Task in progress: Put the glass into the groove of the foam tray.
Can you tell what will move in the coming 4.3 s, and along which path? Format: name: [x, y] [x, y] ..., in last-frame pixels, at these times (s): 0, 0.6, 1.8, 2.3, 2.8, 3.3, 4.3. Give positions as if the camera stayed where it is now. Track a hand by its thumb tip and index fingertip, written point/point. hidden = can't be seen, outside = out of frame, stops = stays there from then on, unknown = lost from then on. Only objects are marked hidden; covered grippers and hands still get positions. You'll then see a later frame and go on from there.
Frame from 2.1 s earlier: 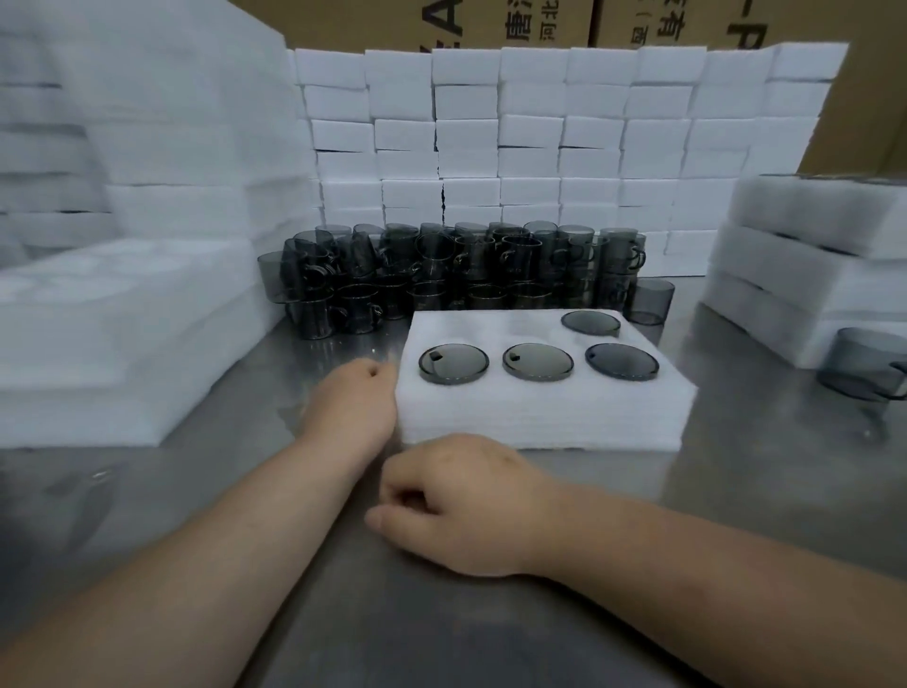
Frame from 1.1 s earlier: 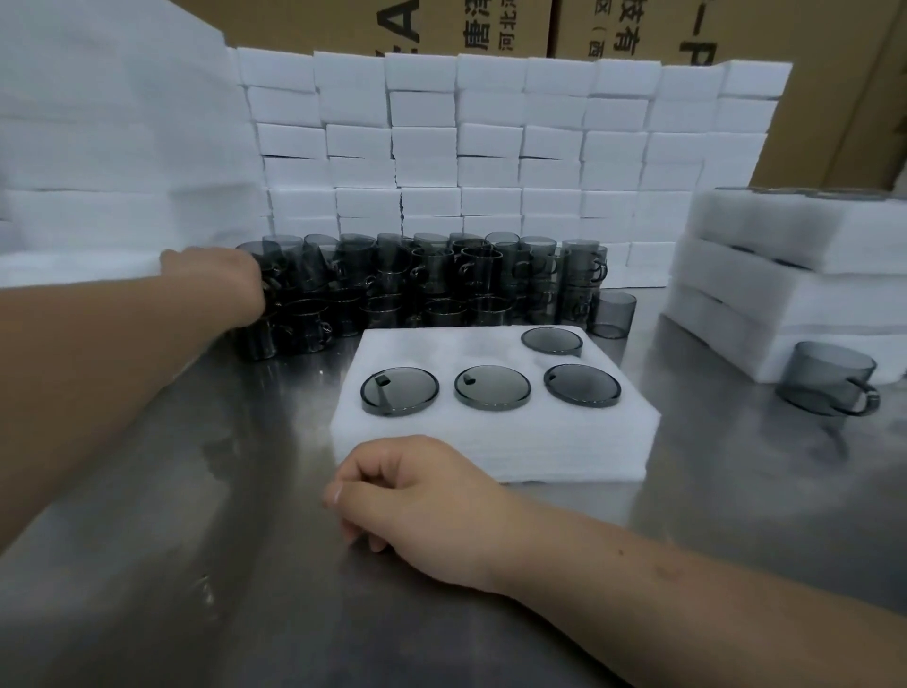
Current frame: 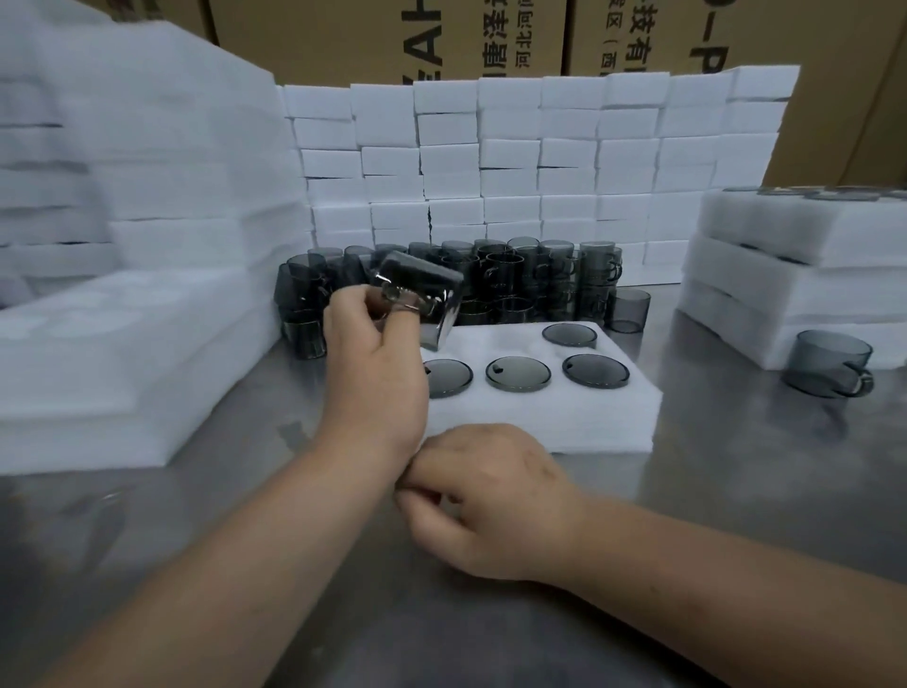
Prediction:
smoky gray glass mug: [421, 296] [458, 370] [490, 369] [481, 377] [455, 364] [447, 388] [469, 409]
left hand: [414, 290]/[401, 291] [450, 361]/[438, 346] [491, 403]/[458, 311] [496, 403]/[462, 307] [439, 346]/[466, 338] [396, 335]/[432, 372] [443, 382]/[471, 325]
right hand: [407, 480]/[420, 501] [475, 386]/[466, 340] [537, 370]/[461, 396] [544, 357]/[454, 396] [511, 375]/[493, 371] [511, 366]/[480, 401] [507, 378]/[451, 411]

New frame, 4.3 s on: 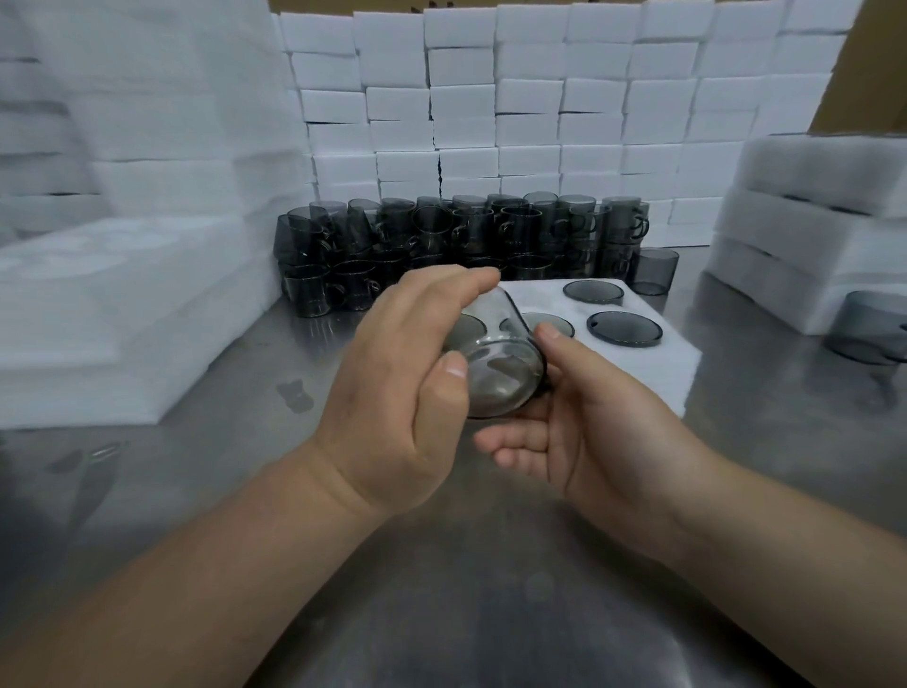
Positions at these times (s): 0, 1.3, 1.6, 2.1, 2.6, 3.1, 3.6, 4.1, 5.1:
smoky gray glass mug: [495, 355] [495, 333] [484, 308] [483, 301] [459, 299] [453, 284] [486, 284] [486, 299] [506, 315]
left hand: [460, 329]/[491, 269] [482, 319]/[467, 259] [458, 293]/[446, 295] [491, 316]/[477, 252] [510, 329]/[488, 249] [481, 307]/[424, 239] [500, 305]/[446, 249] [446, 285]/[452, 270] [446, 291]/[468, 322]
right hand: [533, 327]/[467, 366] [486, 368]/[512, 331] [494, 373]/[503, 293] [482, 380]/[509, 296] [487, 379]/[494, 304] [510, 345]/[524, 293] [525, 325]/[508, 305] [526, 322]/[484, 326] [564, 309]/[487, 326]

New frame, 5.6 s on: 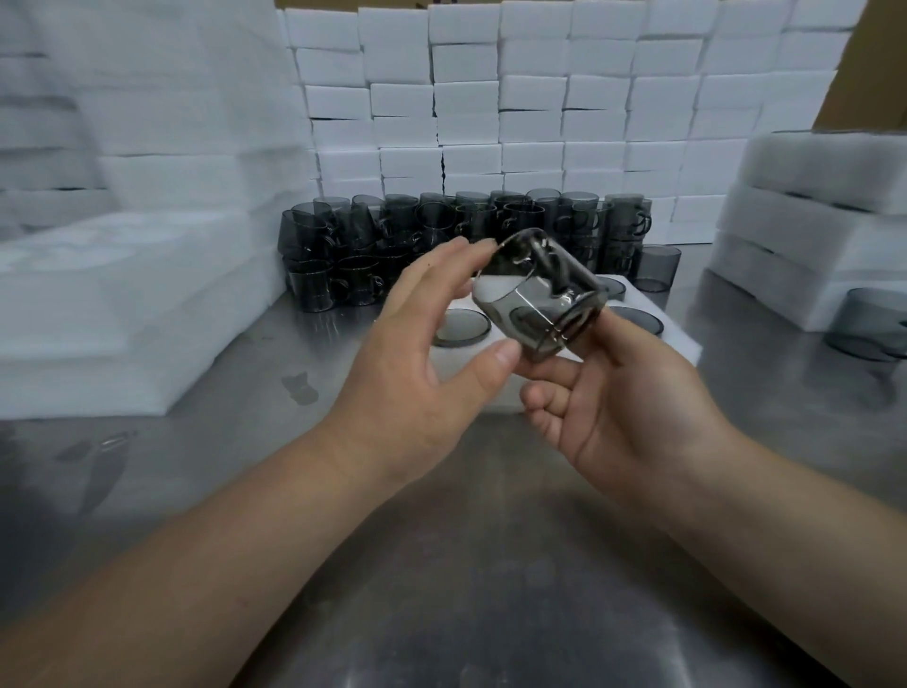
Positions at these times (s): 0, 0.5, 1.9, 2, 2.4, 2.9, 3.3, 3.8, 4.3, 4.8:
smoky gray glass mug: [539, 292] [544, 315] [485, 229] [493, 228] [521, 252] [531, 266] [532, 276] [534, 287] stops
left hand: [520, 336]/[513, 232] [536, 344]/[509, 242] [487, 244]/[466, 176] [496, 245]/[496, 186] [510, 262]/[543, 218] [516, 267]/[559, 236] [522, 267]/[555, 236] [549, 285]/[537, 302] [537, 268]/[550, 287] [349, 277]/[339, 250]
right hand: [566, 304]/[508, 316] [567, 294]/[516, 343] [494, 382]/[498, 303] [494, 381]/[499, 304] [492, 380]/[500, 303] [491, 381]/[498, 304] [492, 380]/[500, 303] [492, 380]/[500, 310] [494, 380]/[498, 307] [494, 376]/[498, 302]

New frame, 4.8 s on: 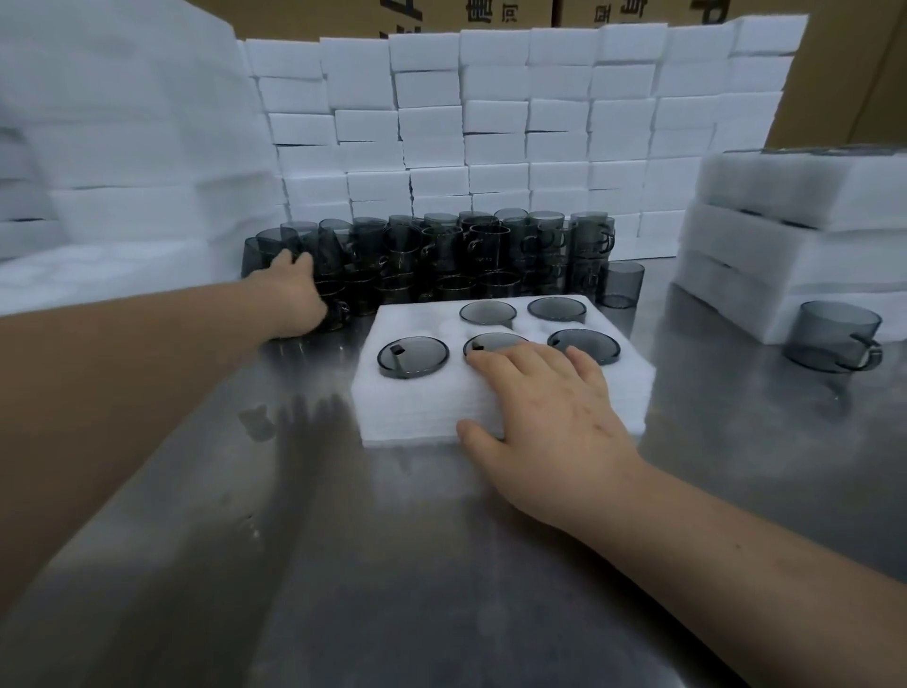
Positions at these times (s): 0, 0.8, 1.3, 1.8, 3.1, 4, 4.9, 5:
smoky gray glass mug: [271, 309] [280, 312] [338, 238] [418, 321] [444, 359] [429, 360] [442, 352] [440, 354]
left hand: [313, 304]/[303, 277] [286, 326]/[276, 320] [320, 235]/[312, 238] [425, 301]/[384, 288] [502, 396]/[442, 285] [489, 388]/[439, 268] [477, 387]/[427, 289] [478, 384]/[426, 284]
right hand: [450, 407]/[455, 330] [450, 407]/[455, 330] [450, 407]/[458, 334] [454, 377]/[488, 268] [518, 341]/[501, 309] [503, 332]/[520, 303] [503, 348]/[509, 272] [503, 349]/[512, 274]

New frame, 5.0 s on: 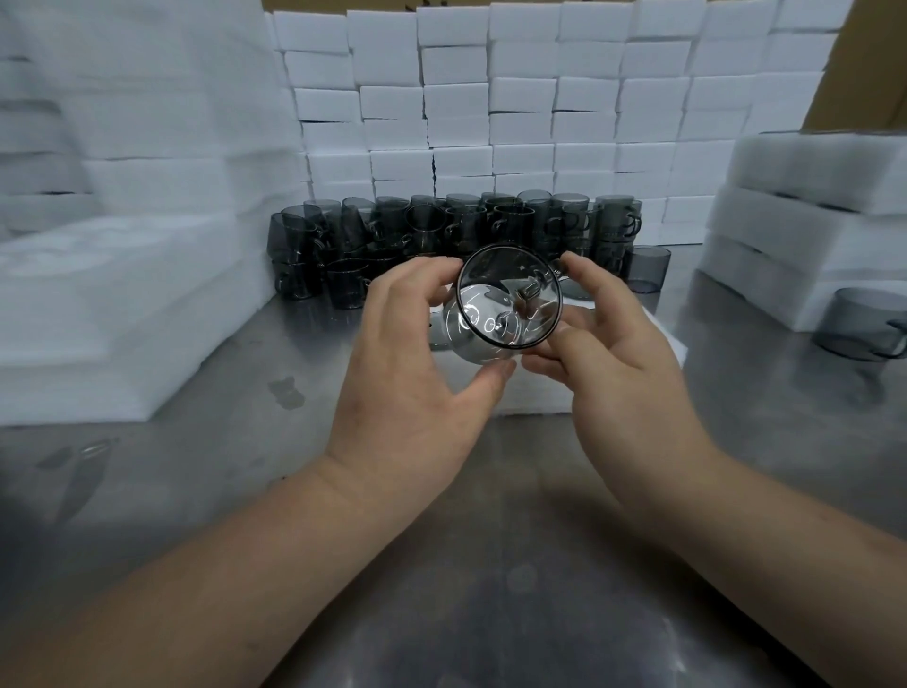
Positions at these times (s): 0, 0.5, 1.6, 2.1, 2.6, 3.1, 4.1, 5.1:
smoky gray glass mug: [503, 304] [503, 294] [506, 283] [510, 285] [509, 289] [516, 296] [503, 328] [487, 340]
left hand: [511, 355]/[464, 252] [510, 349]/[456, 240] [464, 317]/[447, 229] [447, 317]/[464, 230] [454, 315]/[471, 233] [468, 316]/[478, 257] [483, 312]/[488, 296] [424, 287]/[454, 295]
right hand: [535, 322]/[550, 244] [530, 320]/[553, 251] [502, 342]/[484, 280] [533, 322]/[485, 327] [541, 307]/[489, 328] [493, 351]/[501, 272] [467, 383]/[496, 281] [458, 391]/[480, 288]

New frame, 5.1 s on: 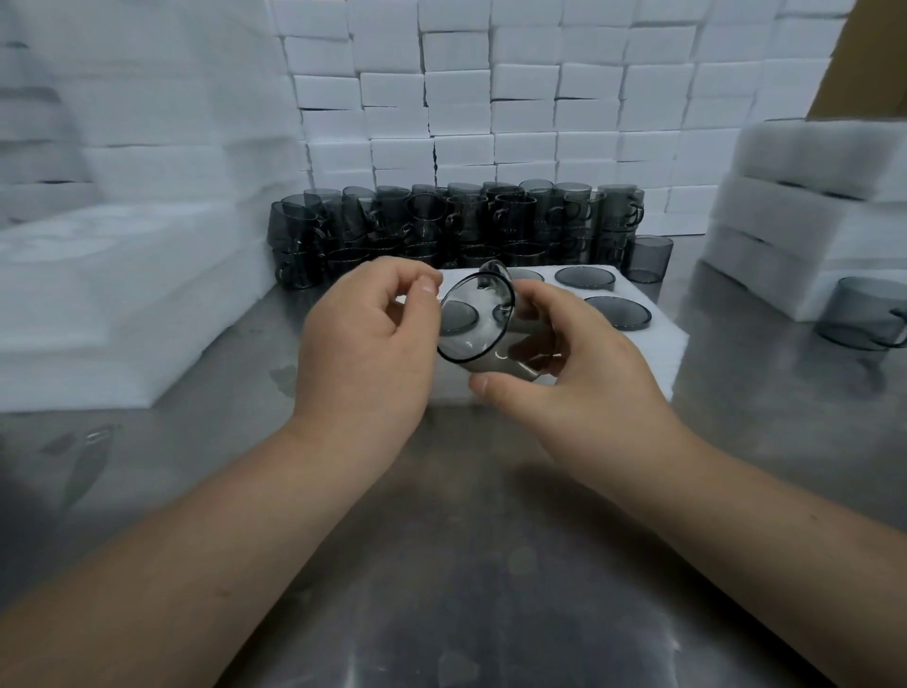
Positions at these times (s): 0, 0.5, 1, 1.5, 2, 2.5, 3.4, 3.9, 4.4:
smoky gray glass mug: [489, 326] [500, 317] [507, 322] [478, 313] [427, 274] [386, 243] [440, 268] [443, 280] [447, 284]
left hand: [426, 273]/[455, 281] [402, 241]/[442, 286] [539, 342]/[475, 277] [473, 311]/[450, 270] [437, 255]/[388, 226] [396, 225]/[348, 172] [451, 266]/[490, 239] [461, 264]/[474, 267] [472, 288]/[468, 274]
right hand: [460, 377]/[482, 275] [464, 361]/[487, 277] [483, 369]/[521, 309] [467, 372]/[498, 294] [500, 351]/[497, 286] [487, 367]/[483, 309] stops

